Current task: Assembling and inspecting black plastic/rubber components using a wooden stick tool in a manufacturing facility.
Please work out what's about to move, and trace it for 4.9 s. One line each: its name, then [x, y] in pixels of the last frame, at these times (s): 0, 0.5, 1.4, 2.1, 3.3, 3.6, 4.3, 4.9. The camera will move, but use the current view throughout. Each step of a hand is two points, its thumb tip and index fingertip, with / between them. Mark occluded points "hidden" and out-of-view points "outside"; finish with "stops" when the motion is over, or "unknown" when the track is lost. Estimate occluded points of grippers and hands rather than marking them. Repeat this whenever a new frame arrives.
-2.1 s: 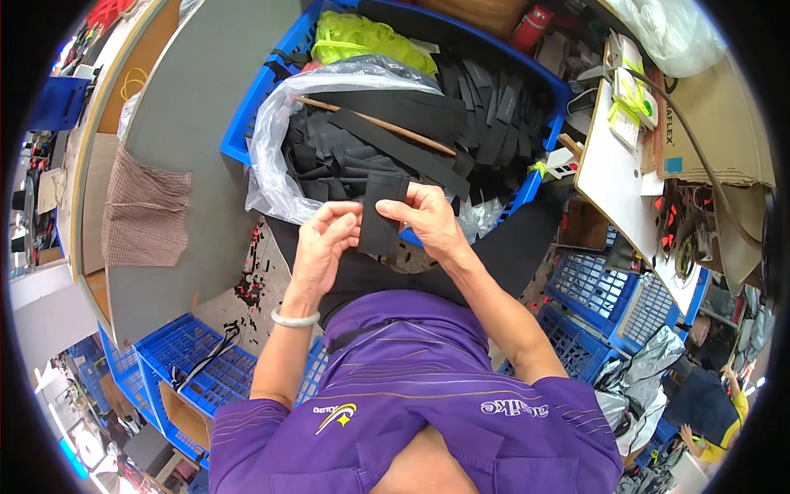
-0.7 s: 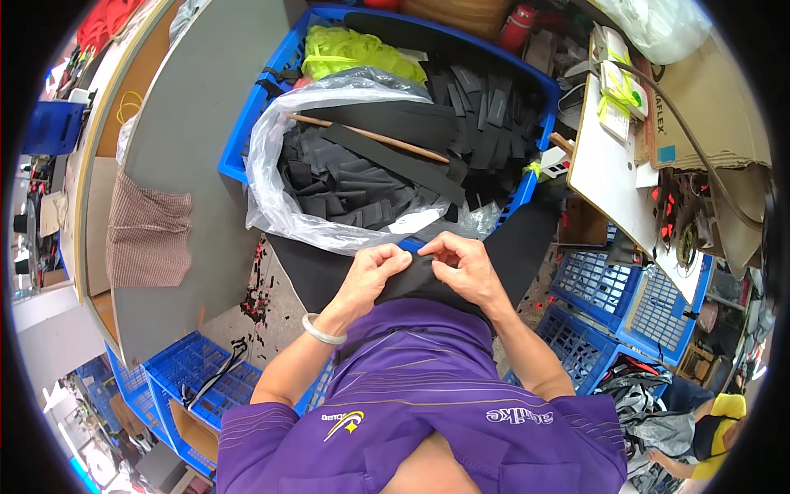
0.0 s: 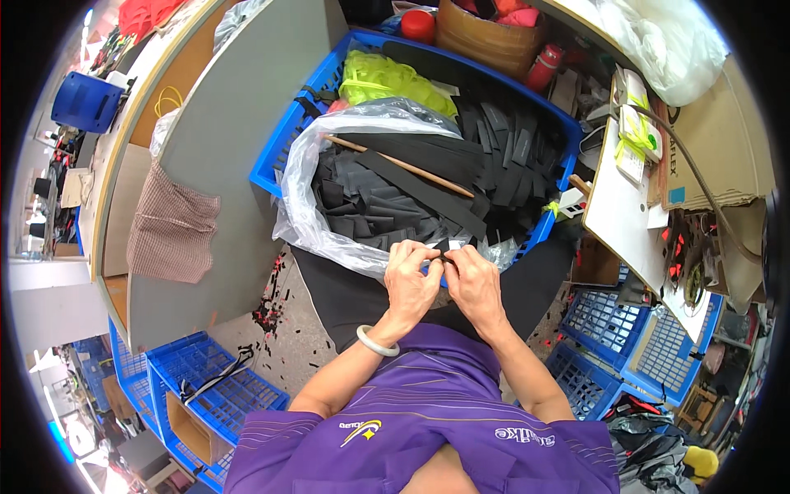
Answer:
short black fabric sleeve: [442, 257] [422, 260] [438, 200] [437, 214] [438, 196] [438, 232] [446, 222] [457, 244]
left hand: [435, 261]/[434, 254] [419, 259]/[419, 254] [430, 222]/[430, 218] [427, 222]/[432, 221] [431, 229]/[424, 218] [433, 244]/[423, 243] [438, 226]/[433, 230] [441, 224]/[432, 242]
right hand: [452, 264]/[453, 257] [426, 267]/[431, 262] [448, 222]/[449, 210] [450, 230]/[449, 203] [439, 238]/[452, 196] [453, 250]/[448, 207] [468, 223]/[439, 194] [473, 256]/[442, 202]

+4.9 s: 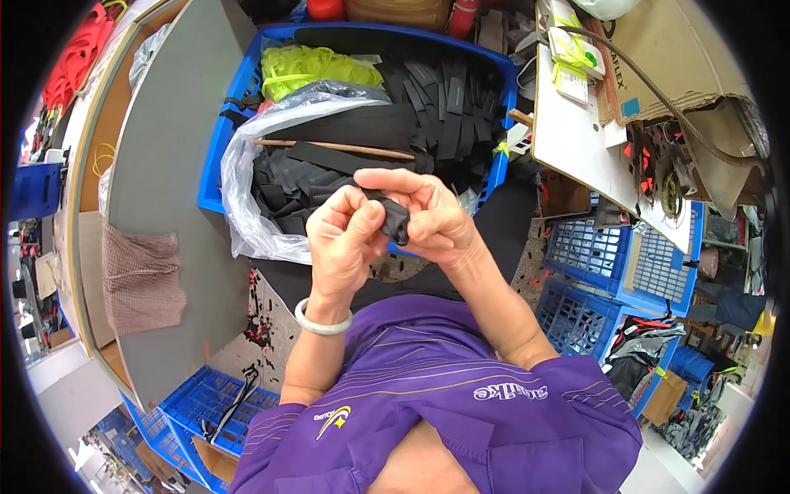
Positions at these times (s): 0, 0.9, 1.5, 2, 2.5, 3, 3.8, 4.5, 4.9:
short black fabric sleeve: [391, 216] [379, 190] [367, 179] [360, 178] [345, 185] [342, 181] [329, 185] [327, 170] [308, 176]
left hand: [369, 200]/[368, 221] [359, 196]/[363, 184] [345, 199]/[358, 178] [333, 193]/[344, 172] [326, 161]/[329, 141] [350, 166]/[349, 144] [303, 141]/[314, 173] [304, 126]/[336, 136] [298, 138]/[301, 157]
right hand: [410, 224]/[364, 178] [388, 198]/[390, 186] [391, 172]/[396, 153] [388, 180]/[386, 174] [361, 202]/[368, 207] [358, 200]/[346, 190] [345, 193]/[340, 198] [327, 174]/[320, 171] [318, 191]/[315, 182]

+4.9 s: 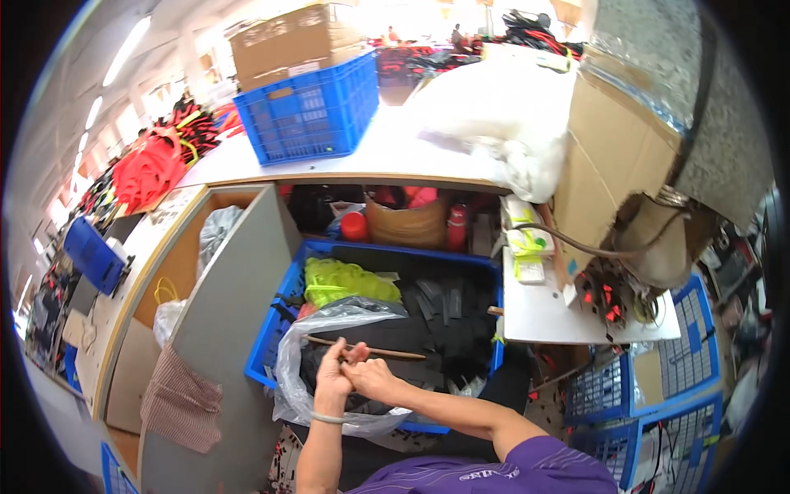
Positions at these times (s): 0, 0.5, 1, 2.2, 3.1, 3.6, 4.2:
short black fabric sleeve: [346, 367] [341, 379] [330, 378] [294, 368] [253, 328] [294, 327] [285, 335]
wooden stick: [367, 350] [367, 350] [367, 350] [366, 393] [335, 373] [305, 330] [325, 360]
left hand: [339, 338]/[341, 352] [335, 350]/[341, 355] [316, 356]/[326, 368] [292, 351]/[303, 367] [276, 319]/[284, 341] [323, 323]/[327, 347] [279, 328]/[279, 335]
right hand: [352, 378]/[351, 372] [368, 399]/[354, 387] [365, 387]/[357, 379] [427, 412]/[421, 403] [399, 404]/[392, 395] [366, 375]/[361, 365] [384, 396]/[376, 404]

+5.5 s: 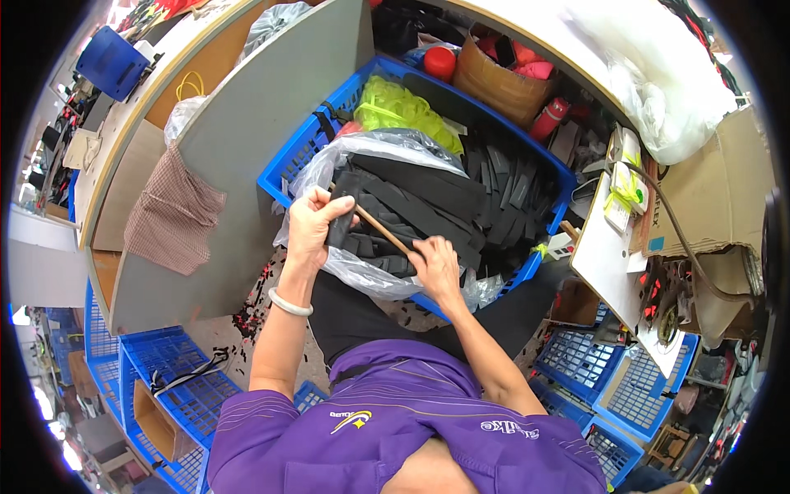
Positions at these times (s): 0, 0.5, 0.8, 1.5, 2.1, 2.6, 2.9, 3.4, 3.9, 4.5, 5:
short black fabric sleeve: [341, 222] [379, 230] [372, 240] [361, 218] [392, 238] [401, 252] [401, 252] [393, 248] [391, 240] [375, 222] [405, 231]
long black strap: [413, 210] [413, 210] [413, 210] [420, 219] [467, 301] [456, 276] [453, 276] [453, 285] [434, 282] [411, 280] [407, 247]
left hand: [351, 201]/[336, 204] [370, 239]/[362, 225] [359, 219]/[377, 219] [377, 208]/[386, 198] [395, 213]/[399, 225] [430, 247]/[426, 251] [426, 241]/[422, 249] [398, 220]/[408, 229] [404, 220]/[406, 227] [385, 198]/[389, 196] [422, 215]/[425, 207]
right hand: [414, 256]/[419, 247] [405, 236]/[410, 241] [391, 235]/[392, 247] [423, 217]/[429, 213] [463, 261]/[472, 253] [442, 273]/[455, 263] [445, 268]/[454, 258] [444, 273]/[453, 278] [420, 277]/[426, 276] [404, 300]/[408, 270] [409, 297]/[408, 262]

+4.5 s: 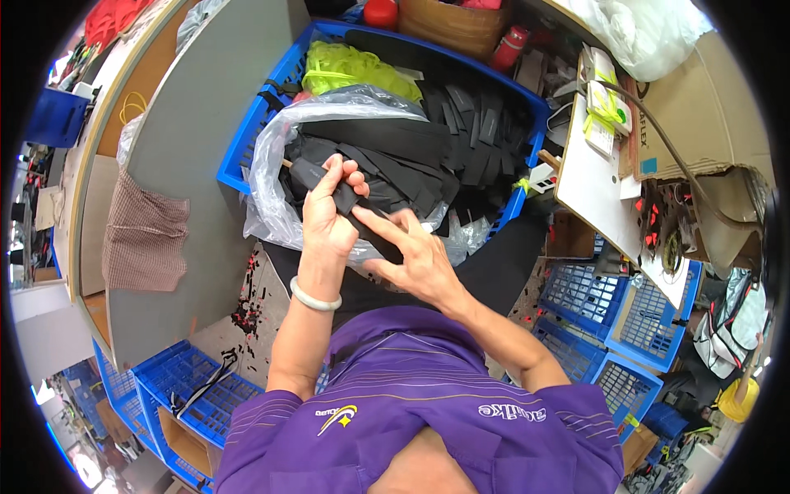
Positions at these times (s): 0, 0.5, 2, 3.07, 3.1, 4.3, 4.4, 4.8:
short black fabric sleeve: [328, 188] [357, 190] [405, 273] [416, 219] [416, 218] [400, 222] [395, 223] [375, 203]
long black strap: [380, 241] [366, 207] [402, 270] [414, 221] [414, 223] [401, 204] [396, 206] [374, 202]
left hand: [334, 160]/[338, 157] [372, 168]/[375, 158] [422, 312]/[431, 304] [415, 235]/[424, 240] [415, 237]/[424, 243] [409, 226]/[418, 230] [403, 221]/[414, 226] [384, 203]/[395, 198]
right hand: [376, 264]/[373, 231] [382, 260]/[372, 222] [427, 270]/[420, 250] [422, 175]/[421, 189] [426, 169]/[422, 185] [398, 187]/[405, 191] [394, 188]/[399, 192] [393, 177]/[393, 170]

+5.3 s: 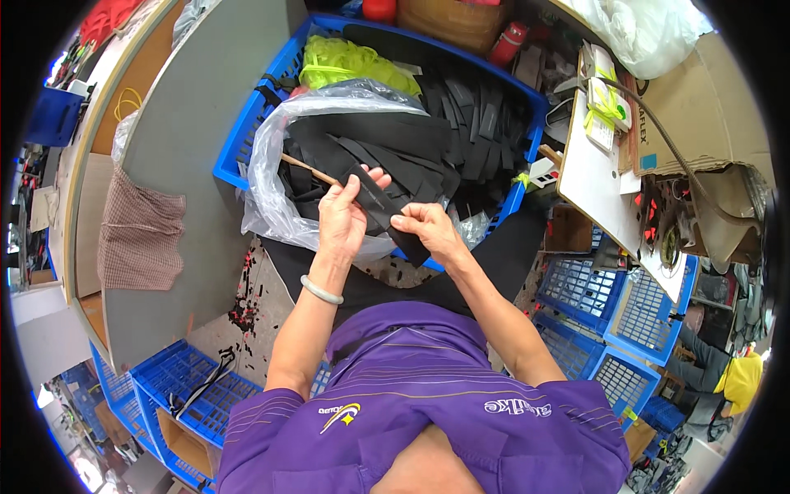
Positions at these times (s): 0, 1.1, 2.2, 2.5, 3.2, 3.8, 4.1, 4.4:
short black fabric sleeve: hidden hidden [302, 182] [316, 185] [362, 189] [381, 191] [394, 194] [401, 210]
left hand: [355, 175]/[365, 170] [314, 215]/[314, 208] [311, 192]/[293, 183] [314, 184]/[305, 188] [337, 183]/[336, 193] [359, 193]/[363, 190] [371, 197]/[350, 186] [405, 223]/[398, 202]
right hand: [394, 221]/[401, 232] [486, 137]/[491, 132] [404, 146]/[398, 138] [400, 149]/[400, 138] [394, 217]/[392, 184] [416, 199]/[413, 184] [434, 202]/[428, 192] [416, 213]/[415, 204]

